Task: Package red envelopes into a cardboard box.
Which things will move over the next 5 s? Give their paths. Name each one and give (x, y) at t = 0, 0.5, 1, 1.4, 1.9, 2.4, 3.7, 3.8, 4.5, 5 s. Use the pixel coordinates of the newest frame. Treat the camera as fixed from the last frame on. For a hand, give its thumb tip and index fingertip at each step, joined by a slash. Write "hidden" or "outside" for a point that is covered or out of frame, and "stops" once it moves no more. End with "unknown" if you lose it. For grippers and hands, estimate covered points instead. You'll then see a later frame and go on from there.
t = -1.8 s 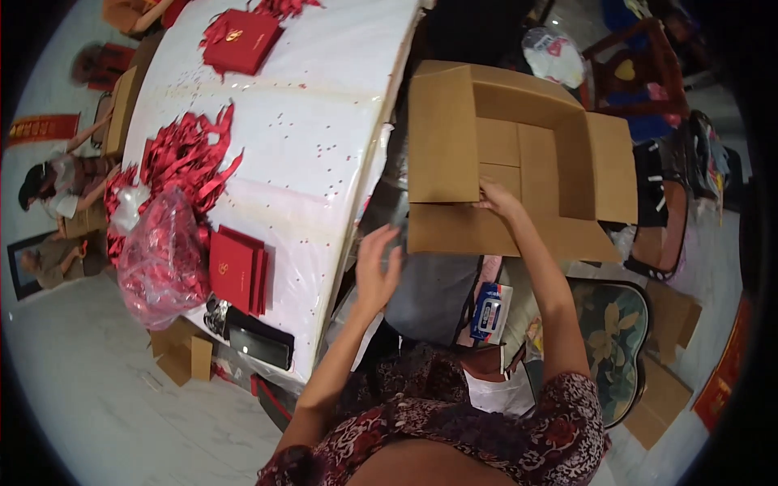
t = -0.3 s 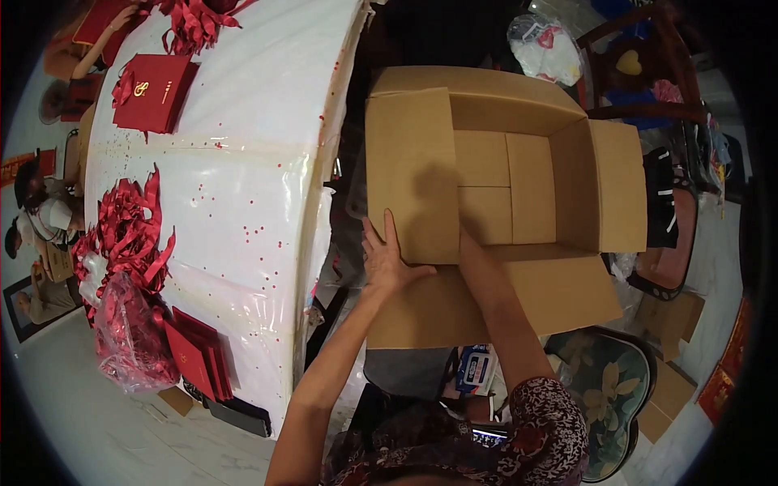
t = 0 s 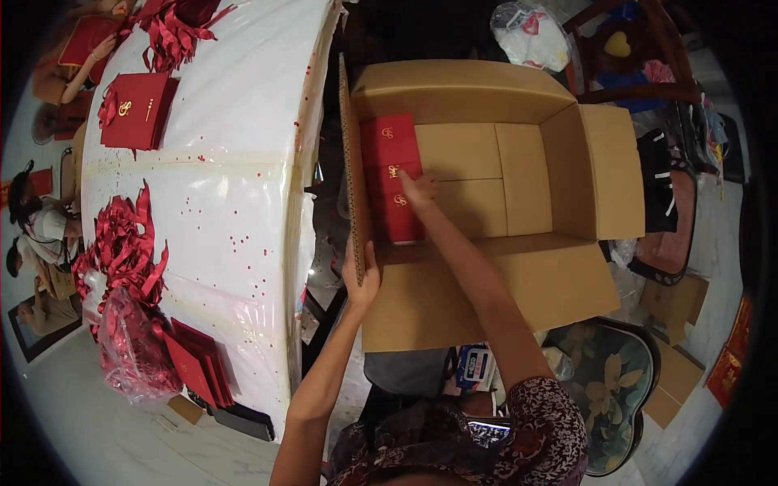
open cardboard box: (486, 194) (484, 191) (490, 187) (483, 187) (514, 202) (513, 269) (513, 269) (506, 255) (501, 214) (496, 174)
large stack of red envelopes: (393, 177) (400, 177) (415, 178) (415, 177) (517, 158) (296, 290) (200, 272) stops
thin bunch of red envelopes: hidden hidden hidden hidden hidden hidden hidden hidden (409, 146) (434, 138)
left hand: (375, 246)/(358, 233) (379, 248)/(369, 235) (387, 246)/(375, 228) (382, 245)/(372, 227) (398, 246)/(378, 221) (304, 331)/(330, 300) (328, 349)/(306, 326) (344, 336)/(319, 310) (372, 246)/(365, 233) (377, 256)/(362, 233)
right hand: (396, 171)/(430, 176) (410, 161)/(418, 161) (418, 163)/(431, 165) (425, 161)/(435, 163) (527, 132)/(523, 124) (291, 233)/(316, 203) (434, 184)/(439, 188) (436, 184)/(439, 187) (440, 151)/(448, 152) (416, 162)/(438, 159)

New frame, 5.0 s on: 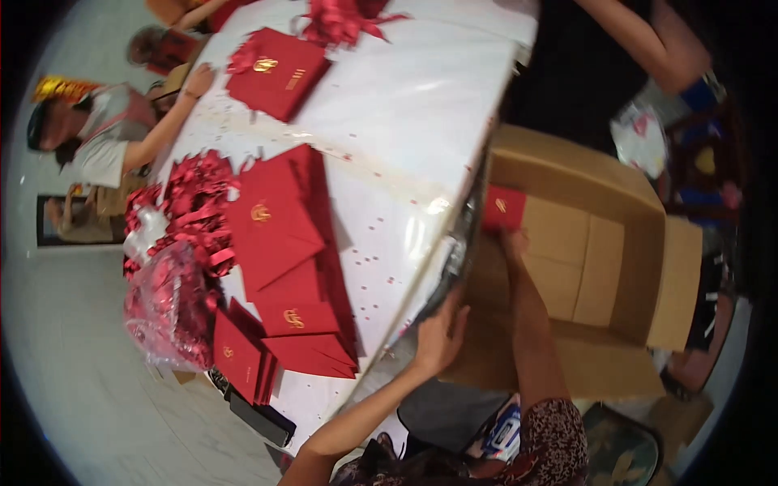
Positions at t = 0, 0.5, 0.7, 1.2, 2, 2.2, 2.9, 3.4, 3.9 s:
open cardboard box: (577, 261) (536, 264) (576, 271) (579, 255) stops
thin bunch of red envelopes: (503, 208) (469, 216) (535, 219) (464, 326) (261, 404) (271, 420) (252, 410) (235, 398) (245, 384)
left hand: (451, 310)/(442, 285) (457, 302)/(445, 276) (465, 332)/(456, 300) (324, 392)/(325, 374) (253, 417)/(250, 396) (265, 428)/(263, 401) (250, 420)/(252, 405) (239, 414)/(238, 400) (245, 402)/(242, 392)
right hand: (482, 226)/(501, 229) (501, 247)/(506, 243) (528, 230)/(534, 223) (485, 366)/(512, 329) (329, 311)/(345, 289) (338, 317)/(354, 292) (283, 375)/(290, 373) (157, 265)/(161, 256) (146, 250)/(151, 246)

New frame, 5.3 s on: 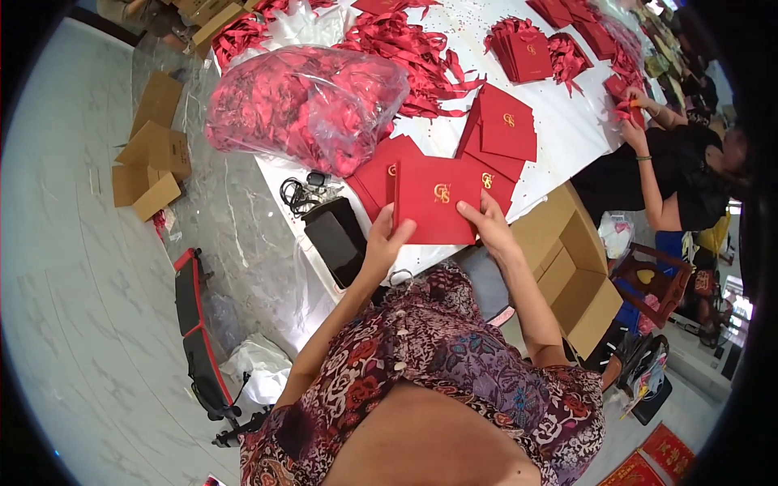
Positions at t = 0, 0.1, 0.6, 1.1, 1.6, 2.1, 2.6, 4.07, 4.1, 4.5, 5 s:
large stack of red envelopes: (496, 146) (496, 146) (496, 146) (480, 163) (481, 173) (489, 170) (519, 158) (528, 140) stops
thin bunch of red envelopes: (438, 200) (448, 192) (431, 185) (448, 136) (473, 124) (480, 123) (507, 118) (492, 152) (492, 153) (456, 148) (445, 151)
left hand: (407, 219)/(408, 204) (401, 214)/(411, 202) (413, 209)/(398, 196) (428, 157)/(412, 150) (457, 136)/(448, 132) (468, 138)/(462, 139) (497, 134)/(491, 134) (421, 204)/(412, 186) (419, 209)/(408, 191) (411, 225)/(396, 196) (403, 228)/(397, 202)
right hand: (460, 203)/(459, 186) (470, 196)/(464, 184) (477, 202)/(477, 192) (487, 198)/(488, 199) (487, 184)/(490, 188) (505, 178)/(503, 182) (535, 163)/(530, 165) (497, 131)/(490, 120) (493, 131)/(488, 116) (445, 130)/(437, 110) (422, 144)/(405, 130)

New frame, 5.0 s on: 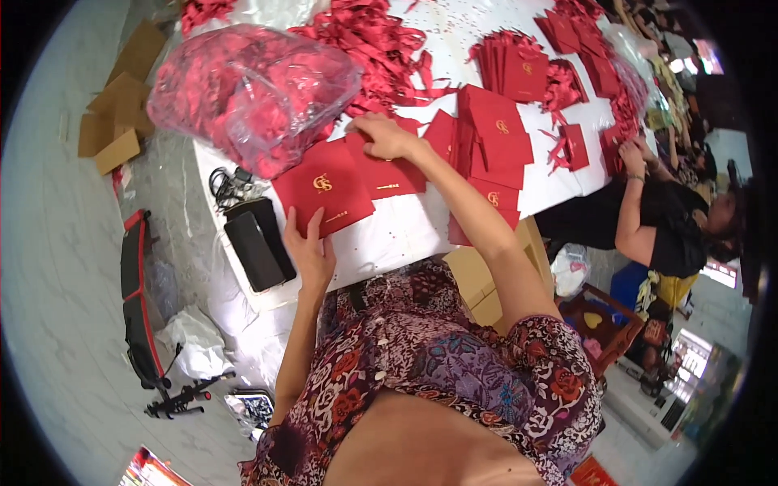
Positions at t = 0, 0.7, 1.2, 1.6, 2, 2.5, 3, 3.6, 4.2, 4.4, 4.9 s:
small bunch of red envelopes: hidden hidden hidden hidden (503, 126) (531, 143) (493, 165) (387, 190) (407, 183) (410, 141) (363, 138)
left hand: (325, 237)/(320, 209) (438, 225)/(427, 197) (477, 234)/(448, 197) (481, 229)/(448, 199) (466, 223)/(437, 196) (459, 206)/(437, 183) (448, 218)/(433, 187) (384, 214)/(384, 200) (413, 233)/(407, 208) (388, 221)/(357, 193) (351, 220)/(327, 192)
right hand: (366, 147)/(352, 129) (514, 200)/(521, 194) (507, 203)/(500, 198) (507, 204)/(498, 199) (537, 151)/(528, 157) (549, 165)/(541, 157) (515, 195)/(514, 188) (416, 249)/(427, 218) (430, 191)/(429, 185) (442, 159)/(455, 147) (428, 168)/(445, 145)

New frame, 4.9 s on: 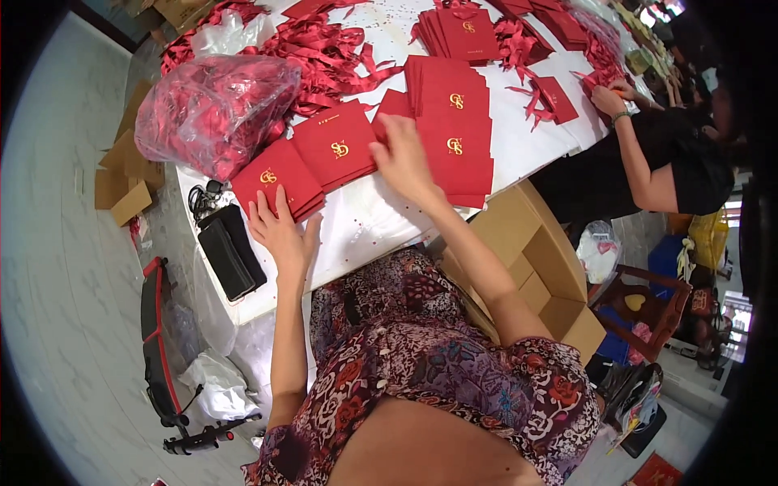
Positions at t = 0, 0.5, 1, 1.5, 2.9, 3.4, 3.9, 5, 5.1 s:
large stack of red envelopes: (452, 128) (450, 129) (450, 132) (449, 130) (447, 108) stops
thick bunch of red envelopes: hidden hidden hidden (456, 162) (370, 152) (375, 152) (362, 138) (330, 142) (330, 142)
left hand: (316, 215)/(283, 186) (438, 201)/(415, 170) (459, 195)/(420, 161) (447, 192)/(415, 164) (365, 192)/(397, 179) (335, 181)/(341, 162) (326, 174)/(326, 155) (435, 136)/(397, 106) (434, 138)/(398, 109)
right hand: (382, 143)/(392, 115) (481, 177)/(482, 171) (490, 174)/(482, 173) (469, 108)/(482, 109) (388, 136)/(374, 129) (389, 132)/(389, 119) (377, 116)/(377, 109) (477, 112)/(479, 113) (476, 110)/(477, 112)

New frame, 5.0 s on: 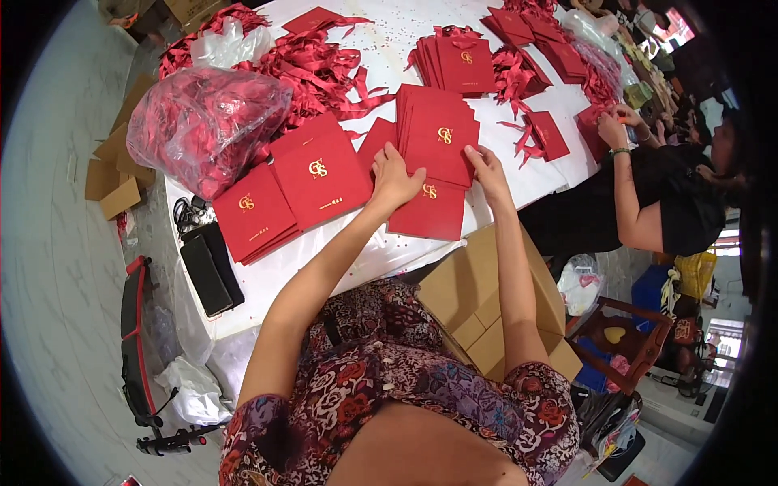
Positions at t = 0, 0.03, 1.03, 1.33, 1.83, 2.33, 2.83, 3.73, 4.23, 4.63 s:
large stack of red envelopes: (436, 146) (436, 145) (441, 138) (439, 138) (435, 136) (432, 133) (432, 140) (440, 139) (443, 133) (474, 142)
left hand: (423, 169)/(388, 135) (422, 171)/(388, 139) (441, 148)/(402, 138) (432, 146)/(407, 138) (434, 143)/(393, 138) (432, 140)/(389, 129) (432, 149)/(392, 130) (457, 130)/(411, 124) (388, 77)/(406, 90) (448, 116)/(446, 104)
right hand: (468, 146)/(470, 146) (466, 144)/(467, 145) (466, 140)/(463, 143) (461, 151)/(473, 146) (438, 222)/(444, 196) (458, 250)/(465, 229) (508, 184)/(516, 177) (435, 223)/(473, 161) (452, 190)/(476, 159) (460, 187)/(477, 168)

